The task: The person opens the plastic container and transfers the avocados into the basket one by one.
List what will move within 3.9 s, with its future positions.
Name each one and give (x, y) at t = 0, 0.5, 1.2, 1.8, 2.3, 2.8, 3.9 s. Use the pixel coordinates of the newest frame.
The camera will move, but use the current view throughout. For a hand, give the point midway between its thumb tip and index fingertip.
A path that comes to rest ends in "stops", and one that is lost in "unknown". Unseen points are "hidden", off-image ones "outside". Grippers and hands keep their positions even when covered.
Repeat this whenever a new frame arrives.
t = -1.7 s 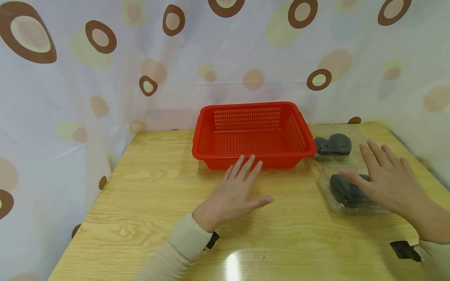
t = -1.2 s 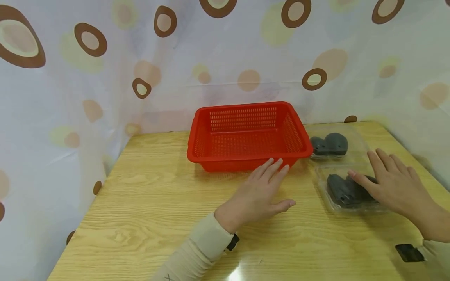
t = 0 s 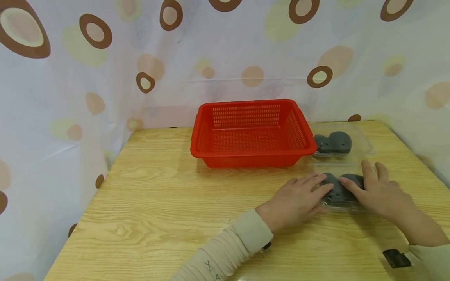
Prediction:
clear plastic clamshell container: (344, 187) (324, 187) (295, 191) (271, 200) (263, 203) stops
dark green avocado: (354, 187) (333, 186) (304, 189) (281, 197) (274, 200) (277, 199) (263, 204)
dark green avocado: (332, 189) (313, 190) (284, 193) (261, 202) (253, 206) (253, 203) (250, 213)
left hand: (330, 196) (310, 196) (279, 201) (257, 211) (247, 214) (246, 214) (269, 207)
right hand: (355, 168) (335, 169) (305, 173) (282, 181) (276, 182) (291, 183) (302, 202)

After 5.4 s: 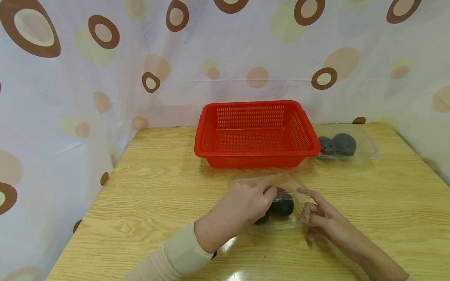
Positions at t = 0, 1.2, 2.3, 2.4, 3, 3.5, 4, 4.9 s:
clear plastic clamshell container: (271, 202) (261, 195) (255, 194) (255, 195) (254, 194) (242, 193) (232, 192) (234, 192)
dark green avocado: (281, 203) (281, 203) (281, 203) (281, 203) (258, 204) (248, 201) (237, 202) (240, 197)
dark green avocado: (260, 215) (260, 215) (260, 215) (260, 215) (260, 215) (227, 205) (217, 206) (220, 205)
left hand: (270, 191) (246, 162) (248, 203) (248, 204) (245, 204) (233, 202) (226, 201) (226, 200)
right hand: (300, 199) (298, 203) (286, 202) (284, 200) (262, 200) (251, 200) (240, 201) (240, 194)

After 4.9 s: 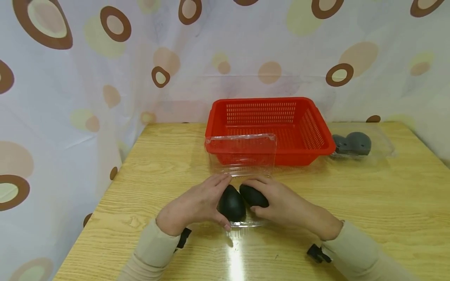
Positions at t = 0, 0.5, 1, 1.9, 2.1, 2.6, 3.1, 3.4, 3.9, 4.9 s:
dark green avocado: (255, 197) (262, 190) (279, 178) (302, 142) (302, 137) (296, 134) (292, 141) (291, 144) (290, 148) (290, 148)
right hand: (251, 193) (258, 187) (273, 176) (296, 140) (297, 135) (289, 131) (286, 141) (285, 143) (287, 137) (294, 137)

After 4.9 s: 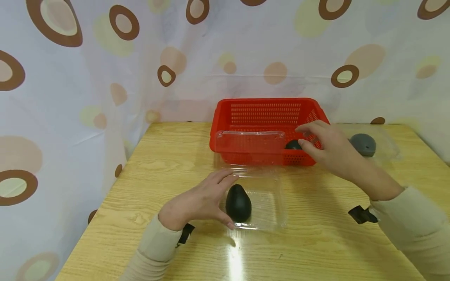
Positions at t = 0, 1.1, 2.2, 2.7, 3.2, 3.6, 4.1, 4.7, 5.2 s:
dark green avocado: (238, 204) (238, 204) (240, 202) (243, 206) (243, 204) (243, 204) (253, 195) (263, 188) (283, 171)
right hand: (299, 137) (272, 167) (240, 201) (243, 202) (238, 204) (239, 204) (249, 198) (259, 191) (277, 173)

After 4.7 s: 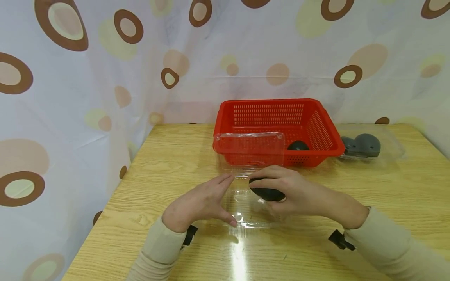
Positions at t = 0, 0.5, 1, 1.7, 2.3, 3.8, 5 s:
dark green avocado: (267, 189) (286, 171) (303, 156) (307, 141) (301, 135) (279, 143) (284, 146)
right hand: (262, 192) (281, 174) (295, 159) (299, 142) (293, 136) (282, 144) (293, 166)

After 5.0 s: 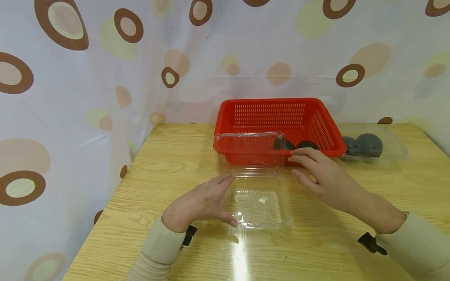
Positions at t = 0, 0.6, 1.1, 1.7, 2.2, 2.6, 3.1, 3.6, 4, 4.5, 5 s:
clear plastic clamshell container: (255, 191) (253, 191) (251, 190) (236, 191) (221, 189) (209, 188) (197, 188) (188, 180) (190, 180) (191, 173) (191, 173)
right hand: (293, 167) (274, 194) (272, 198) (257, 197) (242, 195) (231, 193) (220, 191) (210, 186) (210, 181) (229, 182) (263, 183)

